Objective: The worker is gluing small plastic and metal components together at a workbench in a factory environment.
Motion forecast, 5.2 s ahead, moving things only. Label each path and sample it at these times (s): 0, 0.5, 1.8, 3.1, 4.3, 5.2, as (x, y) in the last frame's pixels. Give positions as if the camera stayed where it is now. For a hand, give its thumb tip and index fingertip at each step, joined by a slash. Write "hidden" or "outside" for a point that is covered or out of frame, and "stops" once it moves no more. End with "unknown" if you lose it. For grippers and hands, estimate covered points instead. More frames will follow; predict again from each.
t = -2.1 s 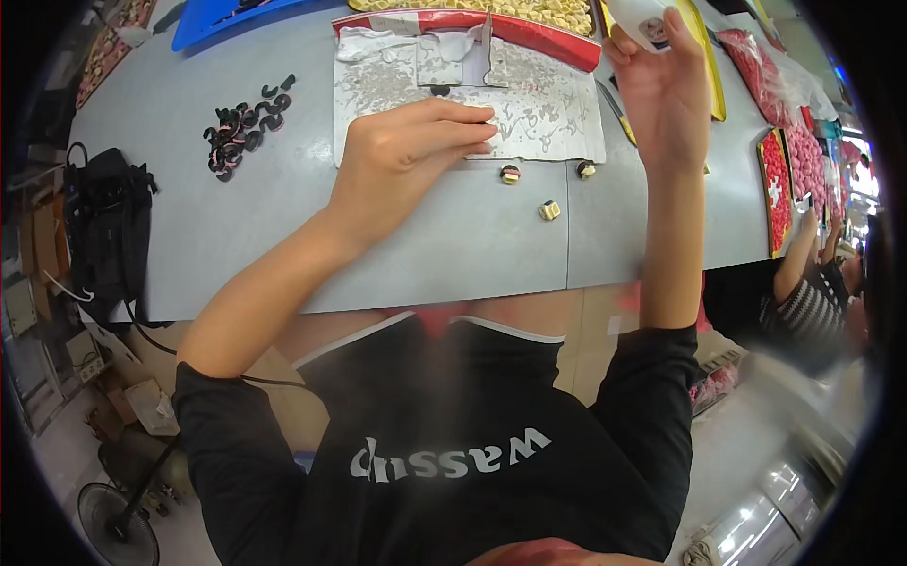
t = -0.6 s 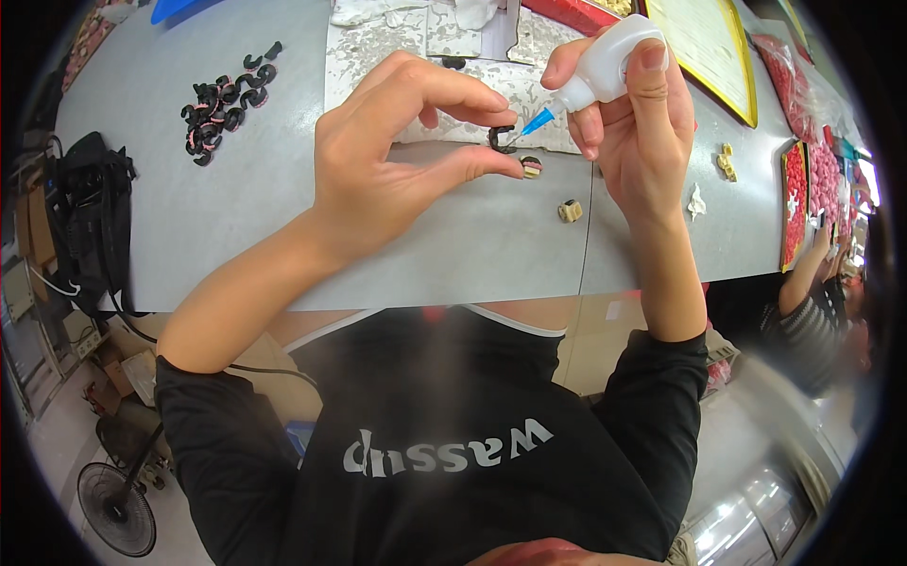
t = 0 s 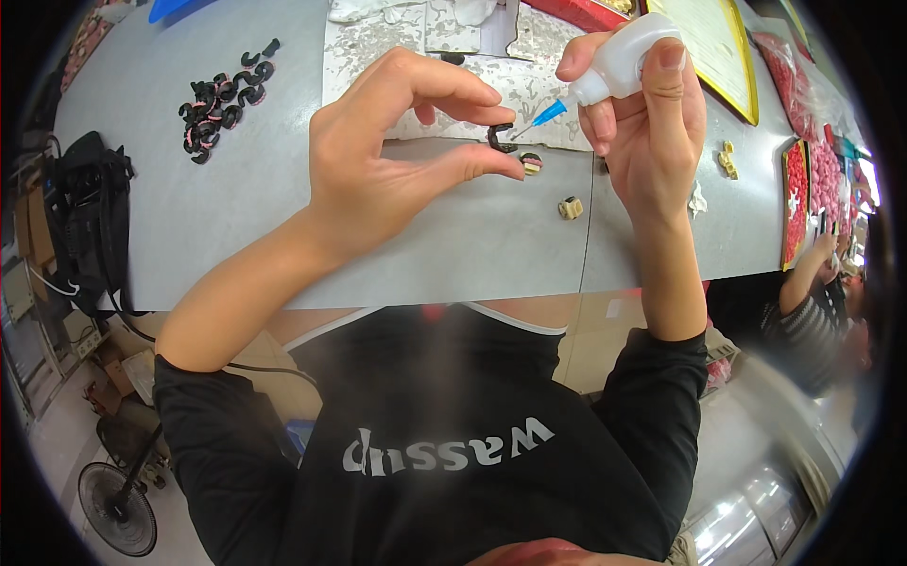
white glue bottle with blue nozzle: (621, 62) (620, 62) (619, 116) stops
pale gold bead piece: hidden hidden hidden (646, 246) (579, 118) (521, 137)
left hand: (498, 169)/(481, 99) (502, 179)/(485, 103) (495, 155)/(464, 98) (501, 149)/(479, 96) (506, 155)/(491, 107) (496, 160)/(466, 107)
right hand: (688, 54)/(606, 53) (688, 54)/(608, 53) (725, 192)/(732, 188) (715, 139)/(714, 132) (573, 135)/(591, 102) (533, 148)/(529, 110)

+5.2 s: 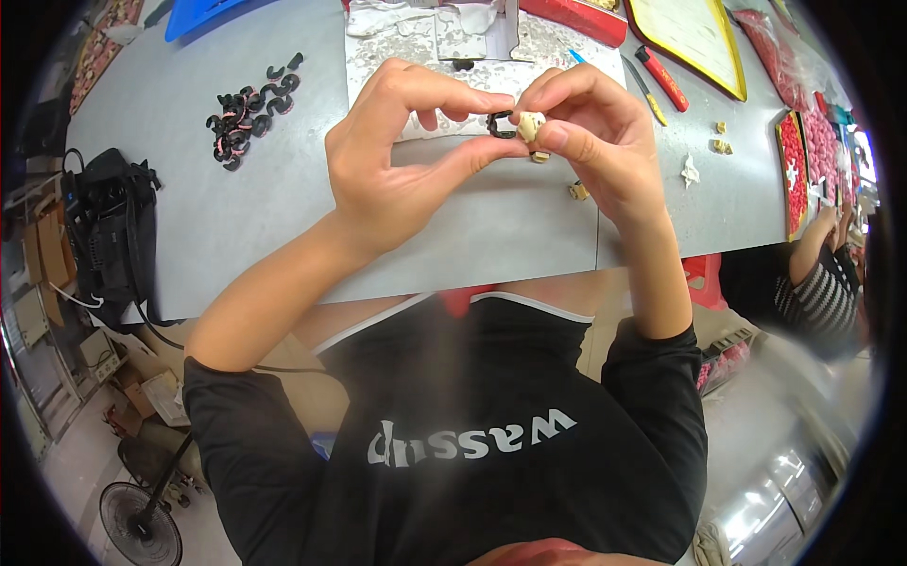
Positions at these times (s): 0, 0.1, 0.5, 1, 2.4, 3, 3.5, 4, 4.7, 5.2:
white glue bottle with blue nozzle: (590, 68) (590, 68) (590, 68) (590, 68) (590, 68) (590, 68) (621, 101) (697, 72) (634, 36) (592, 54)
black C-shaped plastic piece: (497, 125) (499, 126) (512, 152) (522, 181) (628, 161) (591, 179) stops
pale gold bead piece: (530, 126) (526, 127) (528, 150) (534, 180) (629, 162) (596, 178) stops
black C-shaped plastic piece: (462, 64) (462, 64) (462, 64) (462, 64) (468, 67) (482, 75) hidden hidden (489, 100) (495, 116)
left hand: (510, 150)/(481, 104) (508, 153)/(481, 107) (514, 171)/(498, 133) (510, 192)/(516, 158) (451, 91)/(455, 68) (469, 101)/(457, 83) (489, 103)/(493, 85) (501, 114)/(510, 101) (495, 122)/(493, 69) (501, 142)/(475, 72)
right hand: (541, 136)/(533, 104) (538, 138)/(531, 106) (529, 155)/(546, 118) (535, 184)/(553, 117) (630, 171)/(638, 155) (634, 153)/(645, 129) (612, 110)/(629, 83) (720, 67)/(653, 30) (686, 36)/(626, 23) (642, 34)/(598, 40)

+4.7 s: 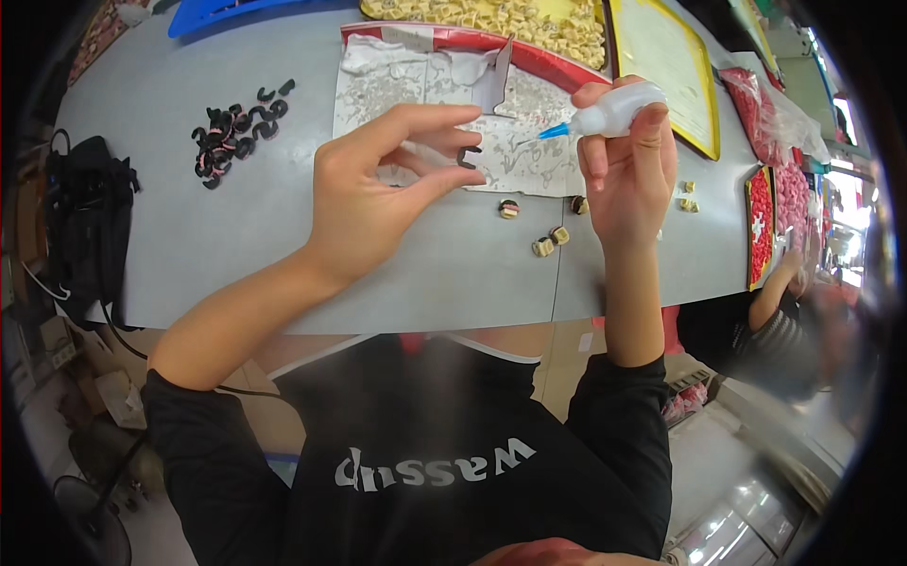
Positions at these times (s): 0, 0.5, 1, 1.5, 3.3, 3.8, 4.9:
white glue bottle with blue nozzle: (615, 112) (580, 126) (581, 125) (587, 127) (567, 157) stops
black C-shaped plastic piece: (466, 157) (469, 174) (470, 174) (476, 180) (452, 155) (446, 160) (459, 177)
pale gold bead piece: hidden hidden hidden hidden (695, 208) (687, 202) (519, 167)
left hand: (469, 177)/(475, 125) (473, 196)/(457, 128) (475, 197)/(455, 126) (480, 203)/(457, 131) (454, 170)/(416, 113) (449, 176)/(413, 119) (460, 191)/(424, 131)
right hand: (666, 107)/(610, 89) (623, 106)/(580, 106) (620, 104)/(578, 104) (629, 108)/(586, 105) (687, 201)/(693, 195) (685, 203)/(690, 192) (527, 175)/(526, 150)

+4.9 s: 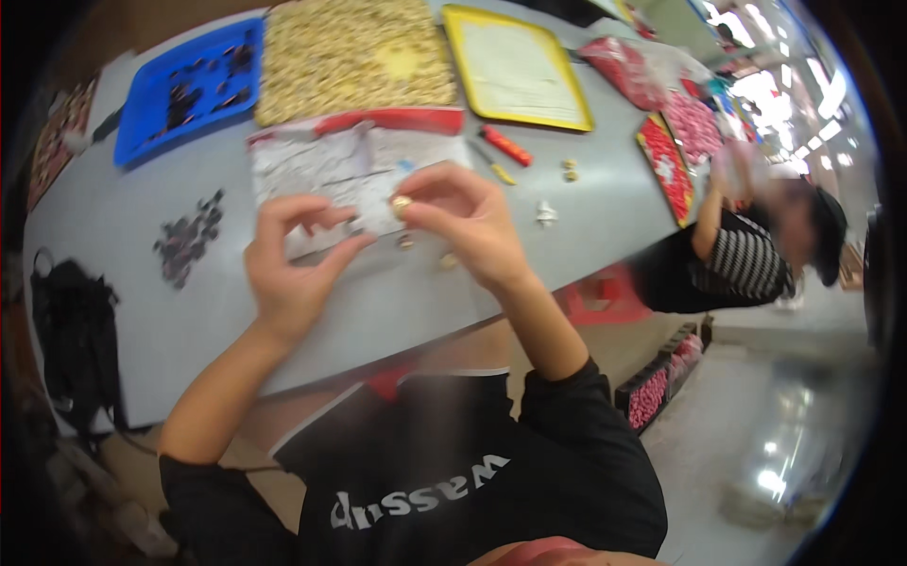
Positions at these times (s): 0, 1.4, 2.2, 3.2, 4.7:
black C-shaped plastic piece: (356, 226) (398, 273) (401, 276) (404, 297) (420, 232)
pale gold bead piece: (401, 205) (405, 271) (406, 274) (408, 295) (419, 233)
left hand: (366, 239)/(324, 202) (392, 283)/(388, 259) (393, 303)/(397, 258) (395, 309)/(411, 278) outside
right hand: (409, 209)/(404, 190) (406, 273)/(410, 223) (407, 286)/(389, 253) (404, 295)/(390, 276) (406, 248)/(408, 225)

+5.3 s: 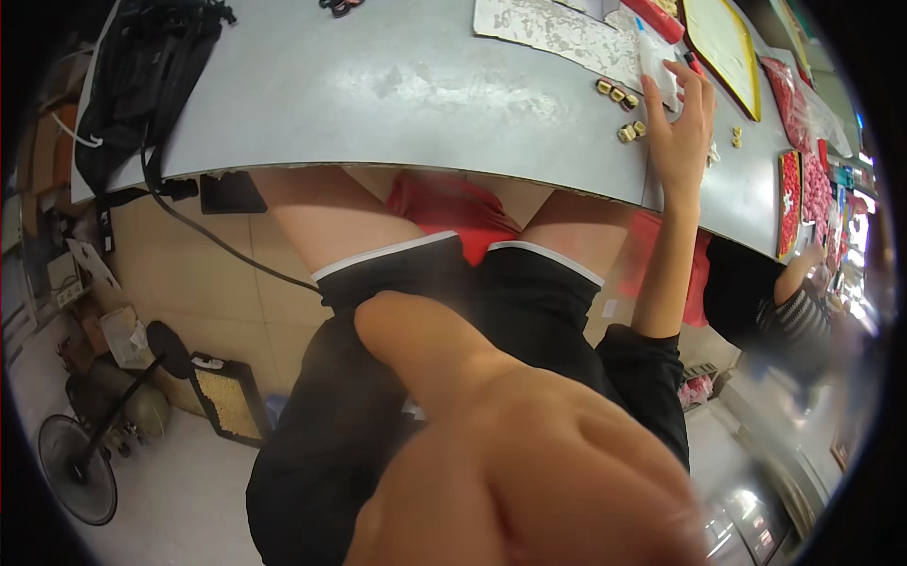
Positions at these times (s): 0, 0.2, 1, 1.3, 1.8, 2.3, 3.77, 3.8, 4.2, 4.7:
white glue bottle with blue nozzle: (656, 68) (656, 68) (656, 68) (656, 68) (656, 68) (686, 81) (649, 193) (648, 194) (647, 203) (646, 205)
crumpled white tissue: (713, 154) (713, 154) (713, 154) (713, 154) (713, 154) hidden (702, 159) (702, 160) (700, 170) (723, 177)
left hand: outside outside outside outside (560, 552)/outside (747, 484)/(810, 493) (656, 206)/(646, 208) (656, 208)/(645, 210) (659, 223)/(643, 216) (656, 227)/(640, 217)
right hand: (650, 81)/(669, 67) (645, 81)/(665, 66) (652, 79)/(671, 67) (652, 80)/(670, 68) (652, 83)/(671, 71) (680, 103)/(698, 92) (714, 172)/(705, 156) (716, 175)/(707, 157) (701, 183)/(732, 152) (730, 189)/(749, 167)

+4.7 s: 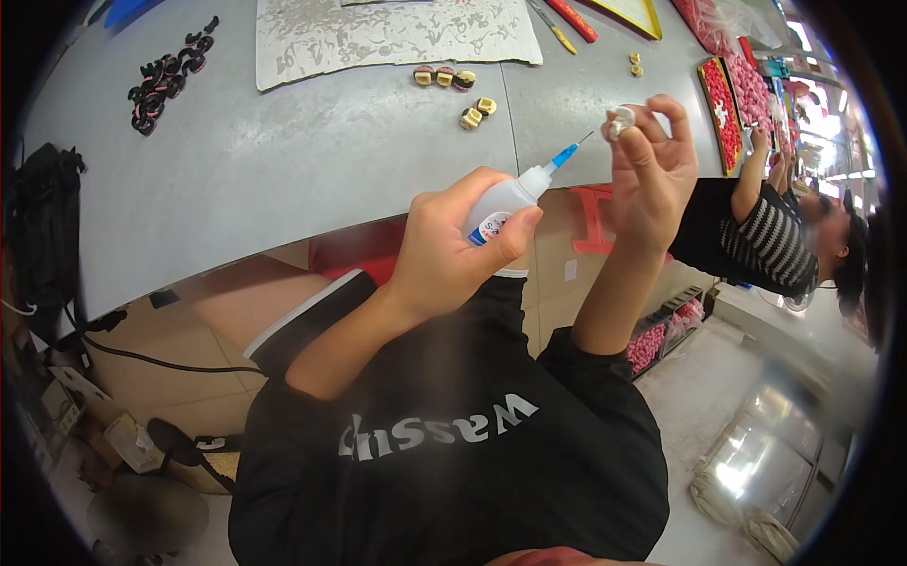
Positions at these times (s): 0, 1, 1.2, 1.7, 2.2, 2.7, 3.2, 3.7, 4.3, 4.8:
white glue bottle with blue nozzle: (503, 207) (488, 185) (485, 187) (418, 164) (411, 174) (415, 174) (415, 174) (393, 154) (392, 160) (382, 160)
crumpled white tissue: (619, 122) (594, 73) stops
red lighter: (572, 18) (572, 18) (558, 3) (557, 66) (527, 108) (530, 108) (523, 106) (524, 99) (467, 138) (461, 146)
left hand: (536, 220)/(520, 209) (517, 189)/(515, 179) (506, 191)/(508, 160) (452, 167)/(449, 129) (449, 170)/(444, 136) (450, 168)/(440, 137) (452, 168)/(439, 136) (441, 152)/(415, 117) (444, 146)/(441, 134) (425, 145)/(433, 140)
right hand: (631, 135)/(653, 97) (605, 72)/(606, 57) (567, 19)/(571, 8) (575, 42)/(542, 74) (541, 63)/(519, 123) (541, 59)/(516, 120) (540, 59)/(509, 114) (572, 56)/(502, 117) (542, 89)/(433, 136) (540, 89)/(436, 158)

